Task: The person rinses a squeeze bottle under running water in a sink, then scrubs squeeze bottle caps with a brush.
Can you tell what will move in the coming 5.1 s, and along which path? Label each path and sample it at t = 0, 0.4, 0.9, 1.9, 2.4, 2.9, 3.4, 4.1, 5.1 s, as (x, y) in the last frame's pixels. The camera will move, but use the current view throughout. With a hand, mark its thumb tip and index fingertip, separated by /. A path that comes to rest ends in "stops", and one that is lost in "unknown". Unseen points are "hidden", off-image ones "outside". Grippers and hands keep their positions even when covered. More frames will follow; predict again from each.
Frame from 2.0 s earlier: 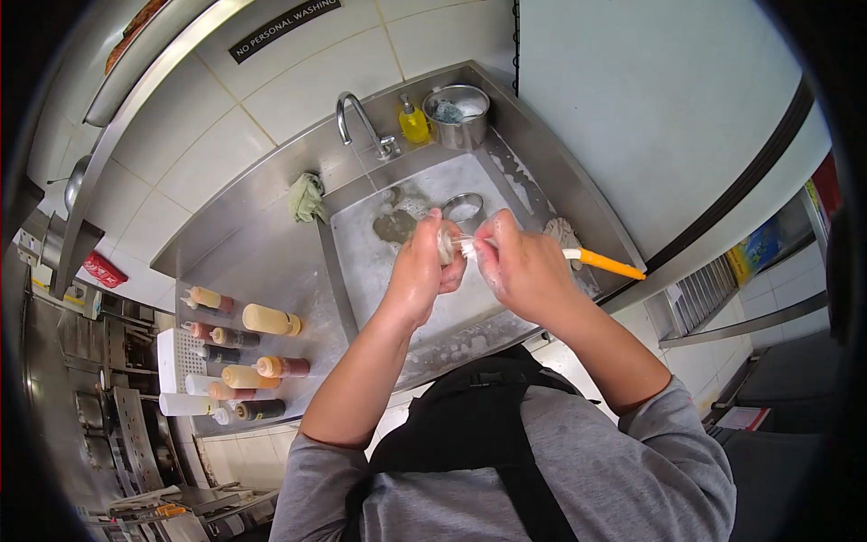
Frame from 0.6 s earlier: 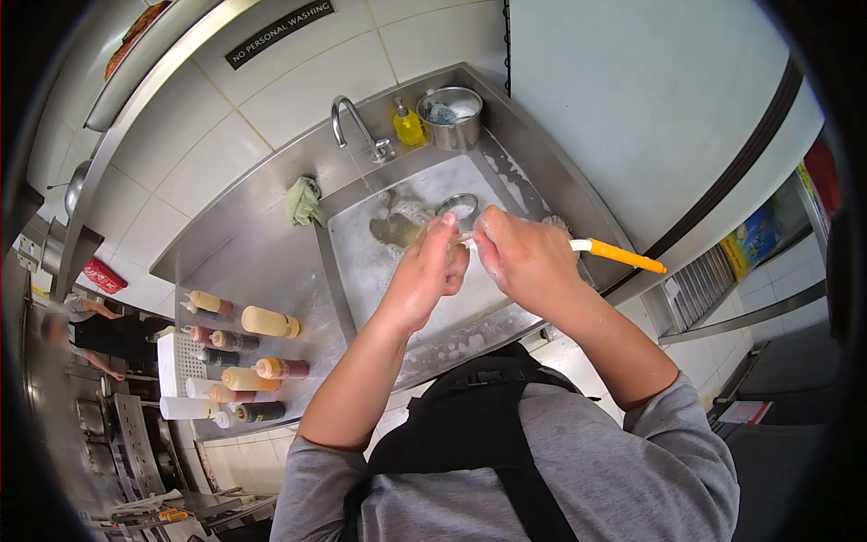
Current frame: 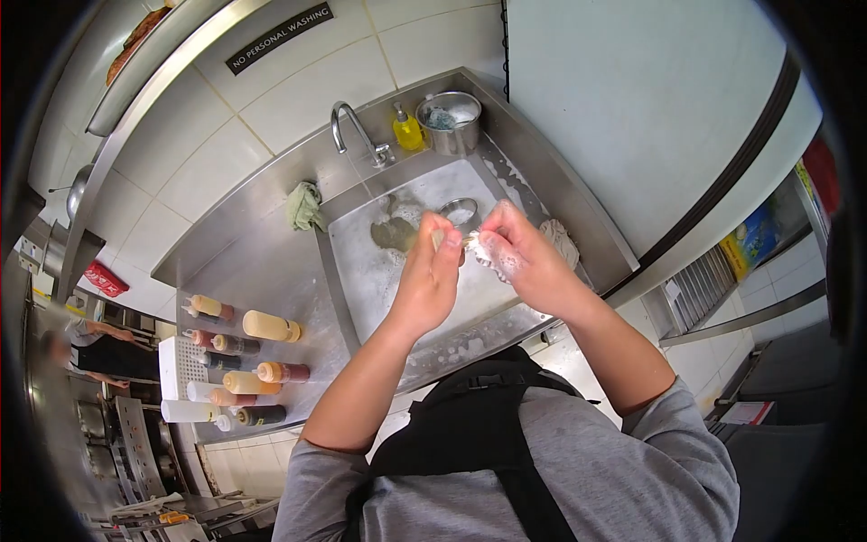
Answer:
orange-handled bottle brush: (481, 251) (480, 243) (481, 241) (482, 244) (579, 277) (585, 243) (587, 251) (593, 255) (451, 271)
translucent squeeze bottle cap: (440, 243) (436, 239) (433, 236) (452, 250) (454, 246) (461, 246) (467, 243) (473, 237) (329, 295)
left hand: (447, 227)/(452, 242) (444, 232)/(450, 238) (441, 228)/(449, 235) (485, 267)/(451, 228) (488, 263)/(457, 228) (441, 218)/(463, 230) (487, 254)/(477, 210) (491, 250)/(478, 193) (351, 309)/(327, 268)
right hand: (484, 240)/(486, 240) (487, 235)/(488, 240) (486, 233)/(486, 237) (492, 237)/(494, 232) (488, 239)/(497, 230) (486, 234)/(505, 231) (497, 239)/(509, 229) (507, 226)/(520, 215) (354, 290)/(367, 276)

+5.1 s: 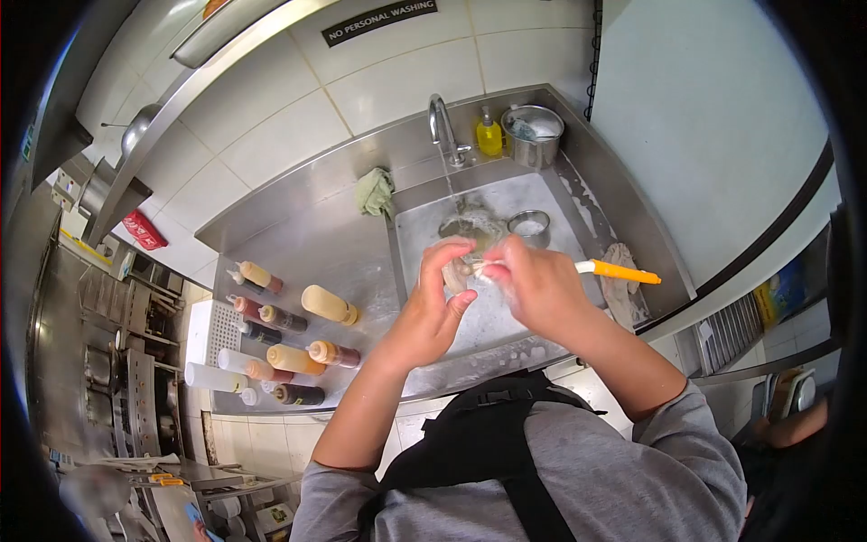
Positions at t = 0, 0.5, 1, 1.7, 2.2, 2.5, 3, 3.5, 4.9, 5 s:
orange-handled bottle brush: (583, 267) (530, 321) (495, 273) (590, 251) (609, 256) (608, 256) (608, 250) (532, 248) (597, 259) (595, 249)
translucent squeeze bottle cap: (457, 274) (383, 303) (390, 307) (471, 266) (502, 263) (503, 265) (493, 262) (482, 249) (489, 239) (493, 239)
left hand: (475, 291)/(461, 246) (357, 287)/(389, 282) (353, 285)/(393, 287) (514, 290)/(461, 245) (542, 296)/(495, 242) (540, 294)/(494, 242) (527, 279)/(487, 245) (462, 232)/(480, 230) (498, 252)/(472, 211) (500, 254)/(477, 210)
right hand: (484, 272)/(499, 260) (436, 297)/(446, 276) (402, 303)/(408, 278) (508, 253)/(510, 243) (532, 256)/(533, 250) (530, 257)/(530, 249) (532, 242)/(530, 237) (527, 254)/(540, 237) (520, 241)/(527, 231) (518, 241)/(524, 230)

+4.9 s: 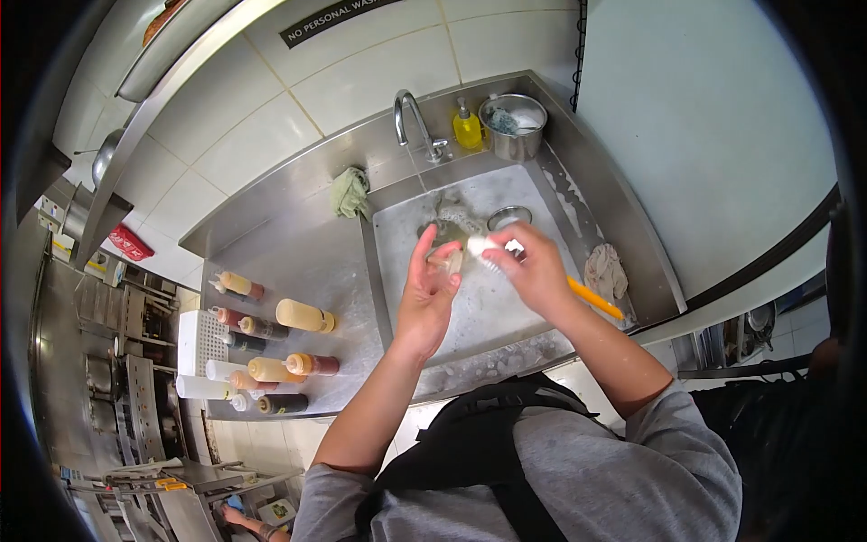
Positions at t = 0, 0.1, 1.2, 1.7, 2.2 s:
orange-handled bottle brush: (570, 283) (566, 275) (545, 294) stops
translucent squeeze bottle cap: (448, 262) (452, 261) (431, 270) (427, 276) (435, 280)
left hand: (457, 276)/(430, 230) (460, 278)/(435, 230) (418, 256)/(434, 259) (414, 255)/(433, 265) (420, 261)/(428, 252)
right hand: (482, 264)/(491, 251) (477, 267)/(485, 253) (455, 295)/(462, 278) (451, 299)/(452, 286) (457, 276)/(466, 263)

